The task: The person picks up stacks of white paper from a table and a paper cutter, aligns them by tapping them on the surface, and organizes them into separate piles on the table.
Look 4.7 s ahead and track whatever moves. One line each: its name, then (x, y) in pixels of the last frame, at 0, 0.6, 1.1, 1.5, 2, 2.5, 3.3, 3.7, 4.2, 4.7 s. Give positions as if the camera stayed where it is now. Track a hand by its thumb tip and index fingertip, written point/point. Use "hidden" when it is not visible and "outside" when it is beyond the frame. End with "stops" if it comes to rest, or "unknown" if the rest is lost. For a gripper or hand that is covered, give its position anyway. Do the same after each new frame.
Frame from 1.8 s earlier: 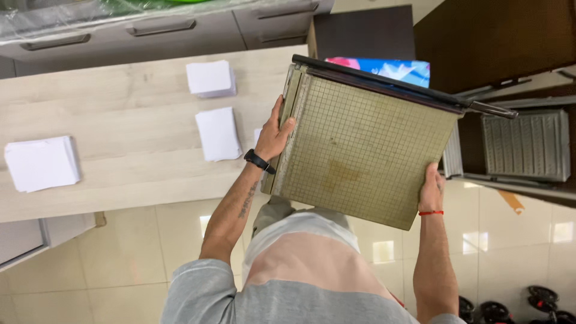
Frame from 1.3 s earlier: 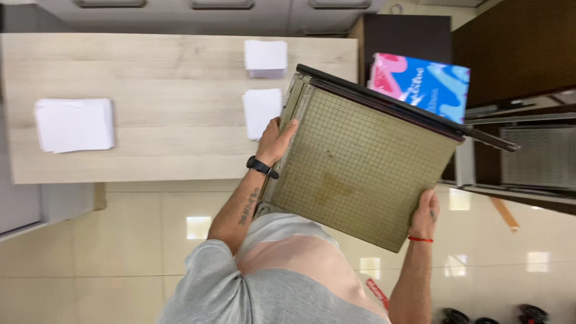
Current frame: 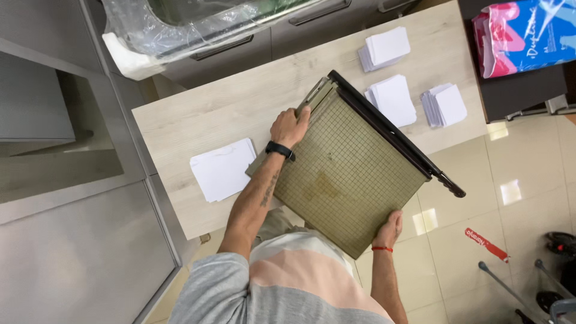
guillotine paper cutter: (344, 167) (309, 147) (307, 142) (308, 141) (306, 140) (305, 140) (306, 138) (306, 138) (299, 131) (299, 131)
left hand: (307, 107)/(297, 115) (291, 77)/(284, 87) (295, 69)/(289, 82) (300, 71)/(291, 82) (299, 71)/(291, 81) (298, 74)/(294, 71) (312, 77)/(297, 66) (312, 76)/(285, 70) (226, 133)/(209, 122) (214, 202)/(187, 191)
right hand: (399, 201)/(399, 200) (339, 202)/(340, 204) (327, 199)/(329, 201) (325, 198)/(328, 201) (321, 196)/(325, 201) (320, 190)/(326, 199) (322, 187)/(328, 197) (321, 187)/(326, 196) (308, 204)/(315, 212) (270, 236)/(270, 226)

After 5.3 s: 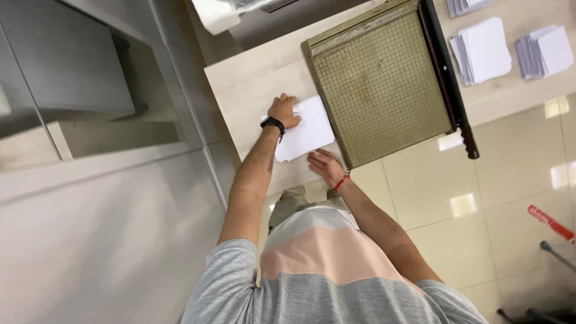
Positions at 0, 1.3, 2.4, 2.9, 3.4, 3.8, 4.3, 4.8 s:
guillotine paper cutter: (383, 81) (383, 81) (386, 68) (383, 66) (378, 66) stops
large white paper stack: (300, 129) (278, 122) stops
left hand: (303, 117)/(298, 99) (310, 133)/(305, 112) (334, 101)/(343, 116) (327, 105)/(328, 114) (325, 106)/(326, 114) (325, 105)/(327, 112) (329, 105)/(321, 109) (401, 122)/(403, 119)
right hand: (313, 150)/(316, 149) (321, 158)/(330, 149) (434, 75)/(432, 75) (426, 76)/(425, 82) (426, 78)/(426, 85) (425, 78)/(427, 85) (435, 80)/(438, 77) (478, 117)/(473, 119)

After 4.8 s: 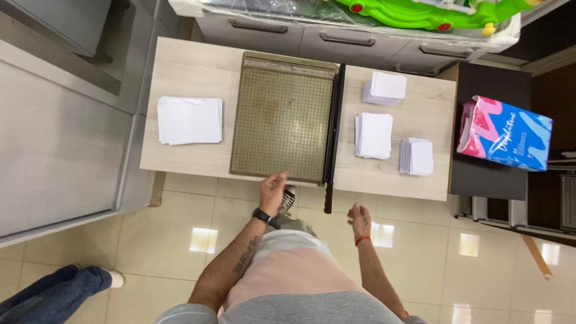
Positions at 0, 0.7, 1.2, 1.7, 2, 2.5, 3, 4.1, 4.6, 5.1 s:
small white paper stack: (417, 157) (417, 157) (417, 157) (426, 156) (429, 151) (442, 128) (452, 109) (465, 105) stops
small thick white paper stack: (386, 88) (386, 88) (386, 88) (386, 88) (386, 88) (386, 88) (386, 88) (396, 95) (400, 93) (421, 107)
left hand: (284, 171)/(289, 170) (354, 217)/(355, 205) (436, 173)/(405, 162) (441, 162)/(412, 155) (436, 155)/(413, 149) (449, 135)/(428, 128) (466, 115)/(439, 110) (404, 86)/(389, 98) (399, 104)/(386, 104) (414, 112)/(397, 107)
right hand: (356, 202)/(355, 204) (378, 245)/(377, 248) (454, 175)/(447, 174) (433, 162)/(431, 162) (432, 155)/(429, 159) (444, 129)/(440, 136) (451, 112)/(453, 118) (393, 94)/(392, 94) (402, 94)/(403, 102) (449, 116)/(454, 119)

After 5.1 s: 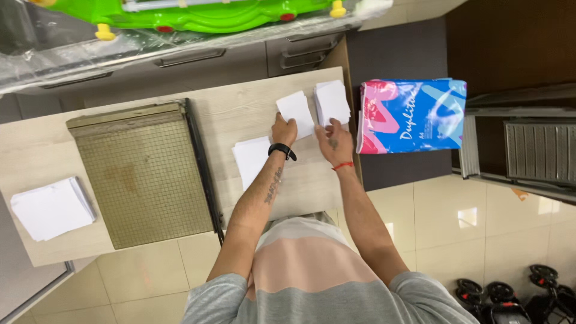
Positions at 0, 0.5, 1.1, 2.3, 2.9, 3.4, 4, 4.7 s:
guillotine paper cutter: (144, 174) (144, 174) (144, 174) (144, 174) (144, 174) (144, 174) (144, 174) (163, 175)
medium white paper stack: (252, 160) (252, 160) (252, 160) (298, 175) (323, 178) stops
left hand: (292, 119)/(279, 112) (301, 113)/(284, 108) (286, 196)/(287, 185) (298, 187)/(285, 172) (320, 201)/(303, 181) (255, 255)/(261, 254) (169, 264)/(169, 245) (178, 245)/(176, 224)
right hand: (316, 126)/(329, 121) (318, 190)/(325, 187) (315, 196)/(312, 191) (309, 177)/(318, 167) (341, 187)/(351, 178) (259, 250)/(270, 258) (230, 248)/(240, 235) (230, 246)/(241, 233)

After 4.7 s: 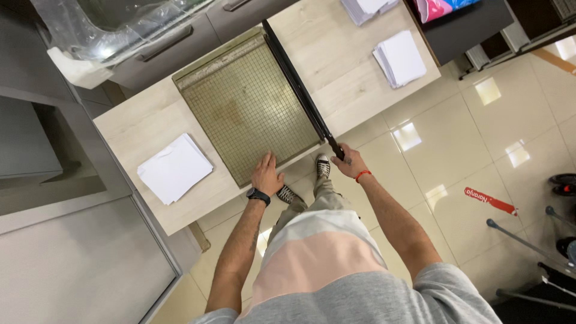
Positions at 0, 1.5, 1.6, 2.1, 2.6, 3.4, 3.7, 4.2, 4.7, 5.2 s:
guillotine paper cutter: (252, 105) (249, 100) (247, 99) (247, 98) (248, 102) (240, 109) stops
left hand: (283, 173)/(274, 155) (278, 144)/(264, 137) (277, 145)/(263, 137) (277, 145)/(265, 139) (278, 148)/(266, 143) (285, 148)/(284, 144) (338, 158)/(338, 151) (346, 158)/(342, 159) (325, 173)/(310, 178) (316, 211)/(314, 209)
right hand: (331, 159)/(335, 146) outside outside outside outside (343, 165)/(343, 163) (380, 139)/(381, 137) (391, 133)/(390, 133) (406, 149)/(404, 150) (392, 162)/(390, 164)

